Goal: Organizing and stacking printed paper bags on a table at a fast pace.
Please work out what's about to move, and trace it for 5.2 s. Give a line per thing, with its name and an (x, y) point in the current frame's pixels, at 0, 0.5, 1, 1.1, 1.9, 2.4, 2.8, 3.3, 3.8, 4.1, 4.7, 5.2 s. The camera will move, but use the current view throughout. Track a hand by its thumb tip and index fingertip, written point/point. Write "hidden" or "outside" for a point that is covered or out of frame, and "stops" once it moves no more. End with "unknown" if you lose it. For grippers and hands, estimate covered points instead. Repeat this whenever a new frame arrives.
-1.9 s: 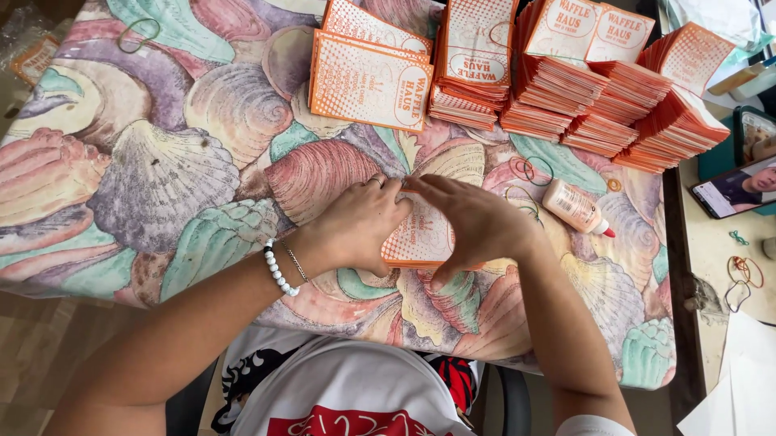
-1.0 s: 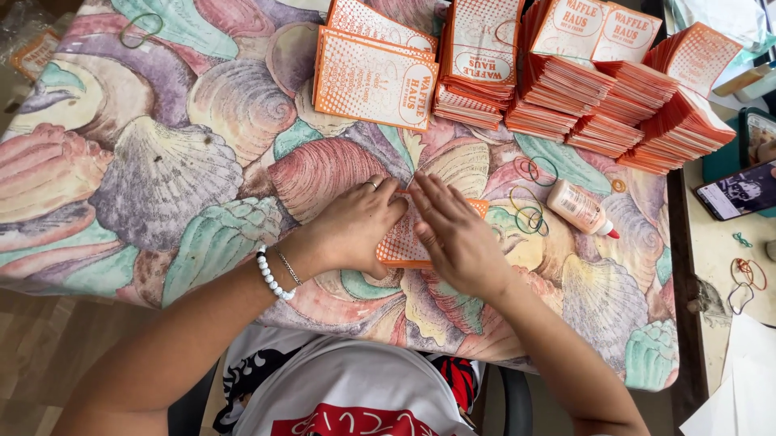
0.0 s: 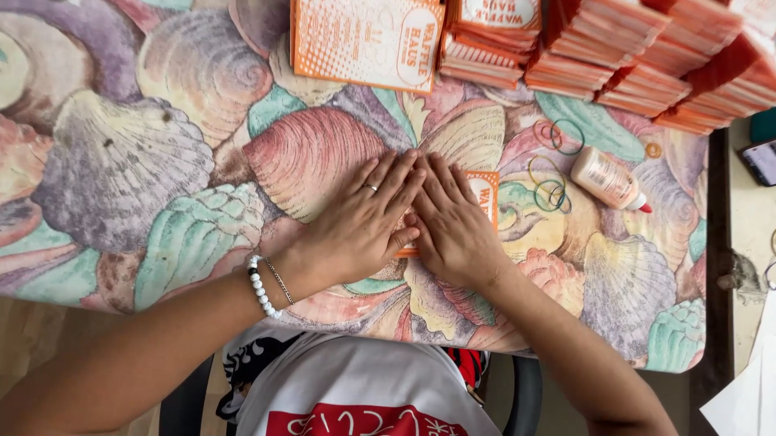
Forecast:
thick stack of orange printed paper bags: (436, 214) (438, 216) (442, 216) (443, 216) (445, 223) (446, 229) (472, 103) (470, 114) (462, 120) (479, 129) (483, 120) (484, 244)
left hand: (421, 234)/(424, 173) (424, 240)/(432, 174) (427, 260)/(429, 182) (427, 261)/(428, 183) (428, 265)/(427, 182) (427, 272)/(428, 178) (403, 166)/(353, 55) (422, 126)/(423, 131) (446, 141)/(429, 92) (445, 104)/(471, 86) (434, 90)/(469, 87) (395, 231)/(393, 200)
right hand: (411, 218)/(407, 170) (415, 226)/(422, 168) (425, 252)/(448, 173) (428, 255)/(449, 174) (426, 200)/(425, 171) (424, 200)/(422, 173) (493, 116)/(501, 85) (481, 162)/(570, 57) (492, 131)/(473, 67) (465, 145)/(492, 50) (503, 125)/(536, 53) (443, 191)/(409, 120)

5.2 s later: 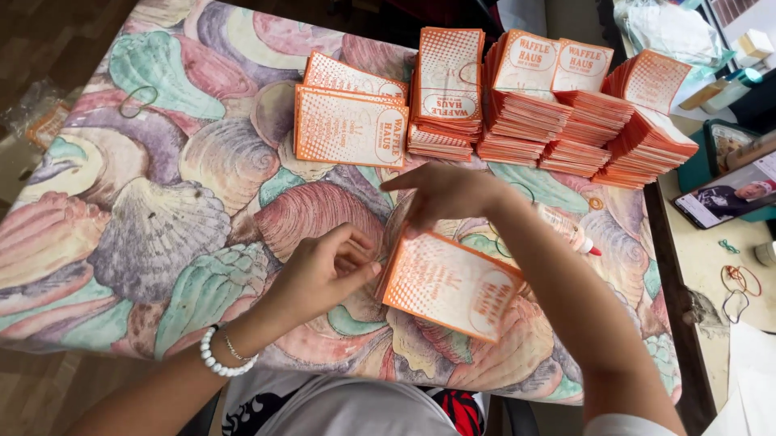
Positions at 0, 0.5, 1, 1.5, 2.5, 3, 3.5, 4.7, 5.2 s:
thick stack of orange printed paper bags: (451, 283) (430, 276) (426, 270) (430, 271) (431, 277) (430, 281) (429, 238) (451, 194) (447, 190)
left hand: (372, 272)/(371, 248) (376, 283)/(380, 259) (377, 279)/(379, 260) (407, 275)/(419, 237) (416, 310)/(394, 261) (383, 318)/(402, 264) (394, 278)/(407, 227) (403, 219)/(399, 162) (407, 219)/(408, 163)
right hand: (412, 240)/(384, 187) (384, 243)/(359, 202) (370, 330)/(383, 233) (372, 308)/(389, 247) (429, 324)/(426, 243) (440, 328)/(419, 233) (434, 279)/(425, 193) (487, 192)/(511, 177) (497, 242)/(508, 177)

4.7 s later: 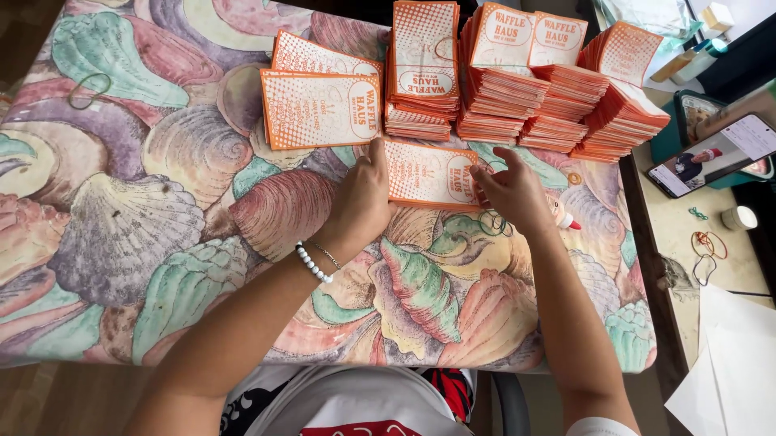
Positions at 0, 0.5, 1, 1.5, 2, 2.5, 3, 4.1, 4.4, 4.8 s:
bunch of rubber bands: (493, 223) (493, 223) (493, 223) (495, 192) (501, 203) (503, 179) (490, 163) (516, 158) stops
thin bundle of orange printed paper bags: (321, 109) (321, 109) (321, 109) (321, 109) (321, 109) (321, 109) (321, 109) (321, 109) (327, 107) (304, 100)
left hand: (386, 203)/(378, 145) (390, 203)/(387, 146) (389, 208)/(388, 179) (389, 209)/(389, 180) (388, 207)/(387, 178) (384, 204)/(388, 179) (382, 202)/(387, 181) (383, 192)/(379, 138) (303, 112)/(284, 61) (261, 90)/(260, 78)
right hand: (468, 171)/(491, 155) (480, 221)/(488, 155) (487, 173)/(496, 127) (490, 221)/(481, 170) (533, 153)/(528, 141) (498, 179)/(499, 175) (487, 159)/(485, 156) (468, 213)/(485, 137) (467, 193)/(487, 140) (472, 179)/(484, 142)

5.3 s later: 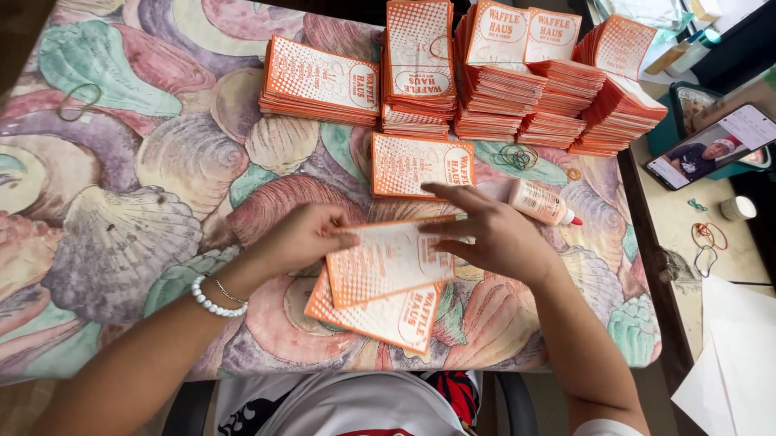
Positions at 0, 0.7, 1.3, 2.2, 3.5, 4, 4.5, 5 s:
thin bundle of orange printed paper bags: (390, 260) (397, 271) (463, 264) (405, 279) stops
folded bunch of printed bag sheets: (378, 312) (378, 312) (376, 311) (393, 228) (405, 233) (402, 218) (406, 213) (343, 168)
left hand: (356, 245)/(349, 243) (355, 237)/(364, 218) (340, 296)/(354, 261) (335, 225)/(340, 208) (334, 230)/(368, 211) (331, 189)/(335, 200) (341, 196)/(350, 201) (302, 164)/(300, 179)
right hand: (438, 246)/(423, 230) (428, 242)/(422, 227) (481, 235)/(486, 236) (454, 248)/(457, 201) (477, 228)/(475, 232) (455, 223)/(476, 156) (458, 212)/(470, 198) (508, 236)/(541, 252)

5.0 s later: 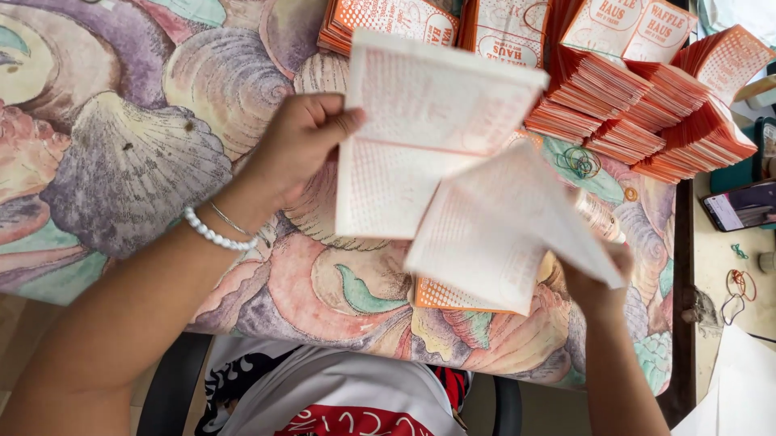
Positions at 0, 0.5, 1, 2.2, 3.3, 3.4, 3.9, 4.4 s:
thin bundle of orange printed paper bags: (461, 293) (461, 293) (461, 293) (461, 293) (461, 293) (461, 293) (479, 272) (516, 277)
folded bunch of printed bag sheets: (418, 139) (464, 189) (438, 194) (525, 263) (525, 269) (514, 298) (521, 313) (499, 306)
left hand: (362, 121)/(358, 139) (413, 153)/(414, 167) (398, 156)/(406, 163) (456, 240)/(462, 239) (468, 249)/(481, 240) (464, 248)/(476, 242) (433, 260)/(432, 214) (456, 253)/(474, 217)
right hand: (559, 248)/(595, 274) (541, 238)/(553, 207) (563, 226)/(568, 233) (563, 262)/(572, 261) (561, 277)/(573, 275) (572, 303)/(570, 290) (594, 353)/(539, 296) (501, 288)/(527, 221)

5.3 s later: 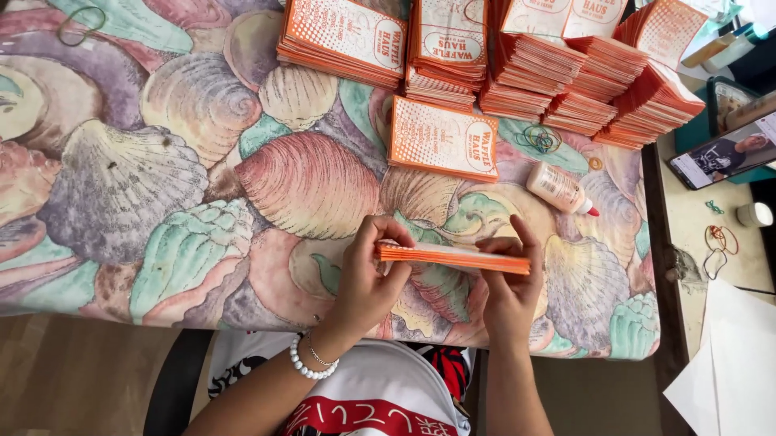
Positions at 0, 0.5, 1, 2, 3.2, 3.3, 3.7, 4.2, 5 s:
thin bundle of orange printed paper bags: (453, 258) (448, 254) (437, 293) (435, 260) stops
folded bunch of printed bag sheets: (346, 35) (346, 35) (346, 35) (372, 65) (437, 166) (433, 165) (438, 160) (343, 81) (421, 165)
left hand: (402, 259)/(404, 239) (407, 252)/(399, 253) (397, 258)/(397, 257) (303, 41)/(325, 32) (383, 138)/(393, 136) (380, 137)/(393, 131) (380, 138)/(392, 127) (284, 64)/(288, 48) (372, 139)/(385, 125)
right hand: (481, 260)/(517, 218) (454, 251)/(451, 243) (458, 257)/(452, 261) (486, 147)/(490, 116) (487, 169)/(498, 147) (489, 170)/(497, 146) (497, 173)/(508, 159) (483, 207)/(464, 200) (498, 172)/(527, 125)

